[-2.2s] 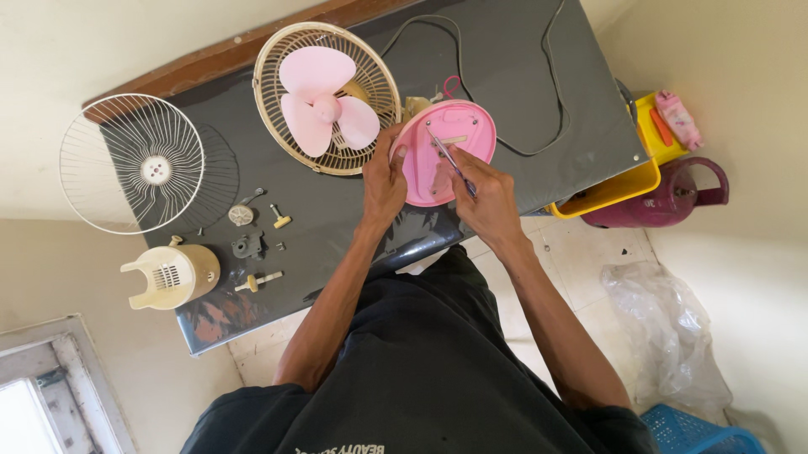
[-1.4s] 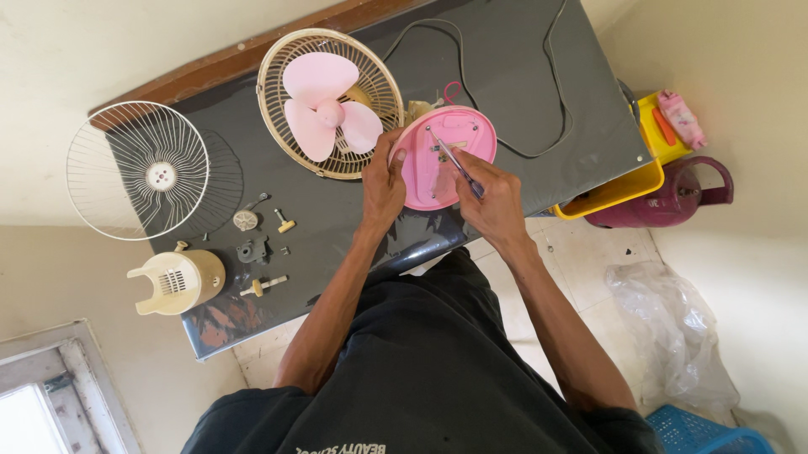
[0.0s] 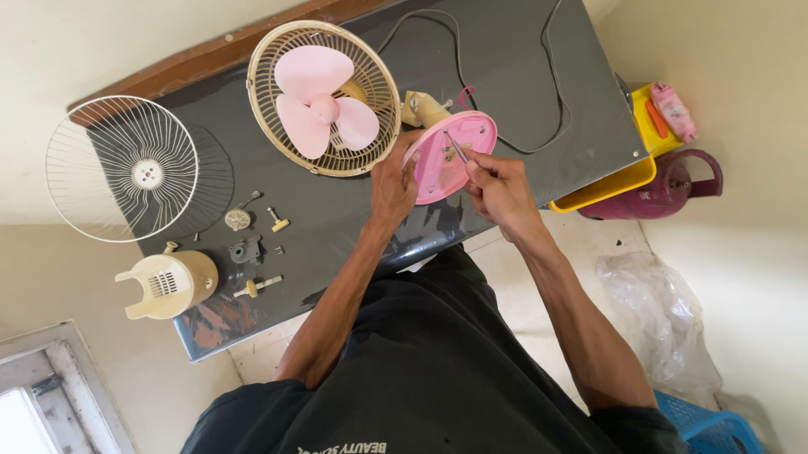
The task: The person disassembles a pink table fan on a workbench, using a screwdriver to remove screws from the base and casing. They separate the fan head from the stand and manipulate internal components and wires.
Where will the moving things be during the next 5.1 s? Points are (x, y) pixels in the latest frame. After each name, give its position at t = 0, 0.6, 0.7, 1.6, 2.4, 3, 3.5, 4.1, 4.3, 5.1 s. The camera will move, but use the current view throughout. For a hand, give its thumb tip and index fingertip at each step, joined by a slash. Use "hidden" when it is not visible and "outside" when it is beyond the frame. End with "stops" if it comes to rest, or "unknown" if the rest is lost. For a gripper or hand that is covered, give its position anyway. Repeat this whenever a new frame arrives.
screwdriver with dark handle: (463, 156) (480, 167) (499, 165) (494, 162) (492, 164) (493, 164) (483, 157) (487, 161) (494, 172) (502, 184)
left hand: (415, 152)/(420, 135) (398, 155)/(408, 129) (401, 147)/(406, 130) (403, 145)/(412, 131) (403, 145)/(410, 132) (405, 146)/(411, 133) (400, 148)/(407, 136) (401, 150)/(405, 138) (400, 150)/(405, 137) (408, 150)/(404, 135)
right hand: (472, 164)/(457, 148) (482, 177)/(473, 159) (492, 171)/(492, 149) (494, 170)/(494, 147) (493, 172)/(493, 150) (493, 169)/(492, 146) (491, 162)/(484, 144) (487, 166)/(495, 168) (492, 163)/(492, 168) (505, 187)/(503, 190)

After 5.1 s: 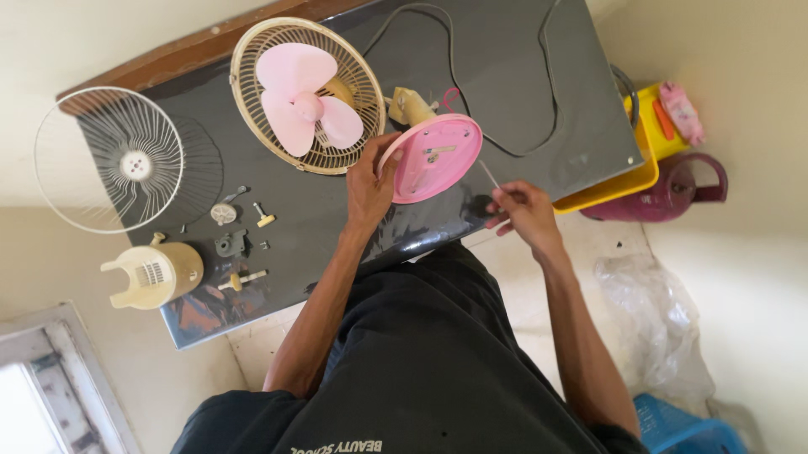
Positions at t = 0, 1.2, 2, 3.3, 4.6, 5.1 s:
pink fan base with cream stand: (432, 156) (470, 148) (432, 151) (432, 164) stops
fan head with cream cage and pink blades: (308, 98) (308, 98) (308, 98) (299, 111) (309, 147) (302, 147)
left hand: (398, 151)/(396, 136) (426, 165)/(416, 147) (298, 180)/(283, 171) (270, 134)/(264, 128) (299, 76)/(287, 69) (274, 145)/(281, 120)
right hand: (498, 189)/(496, 192) (482, 133)/(482, 119) (490, 85)/(487, 77) (362, 94)/(373, 82) (335, 223)/(355, 158) (330, 223)/(350, 155)

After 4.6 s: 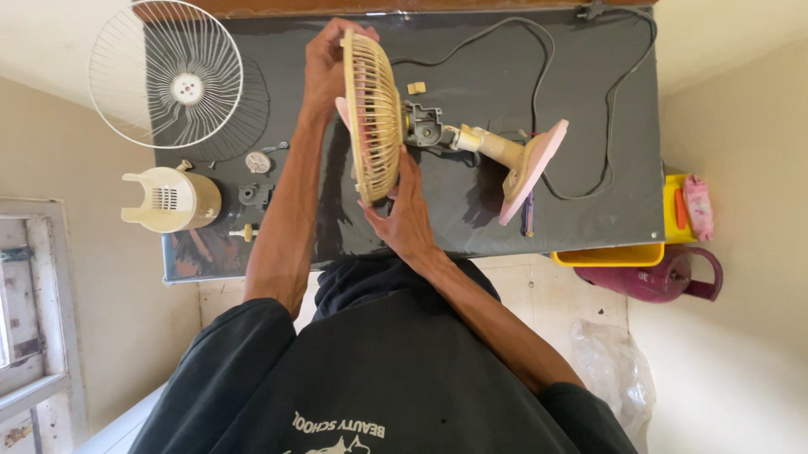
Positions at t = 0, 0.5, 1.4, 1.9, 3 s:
pink fan base with cream stand: (528, 169) (528, 169) (528, 169) (516, 174) (442, 175)
fan head with cream cage and pink blades: (375, 116) (376, 112) (378, 108) (351, 83) (422, 54)
left hand: (373, 48)/(365, 36) (334, 104)/(344, 82) (352, 154)/(352, 134) (306, 94)/(320, 97) (384, 70)/(386, 52)
right hand: (359, 202)/(406, 145) (355, 200)/(403, 140) (495, 161)/(549, 124) (533, 149)/(568, 115) (460, 166)/(479, 146)

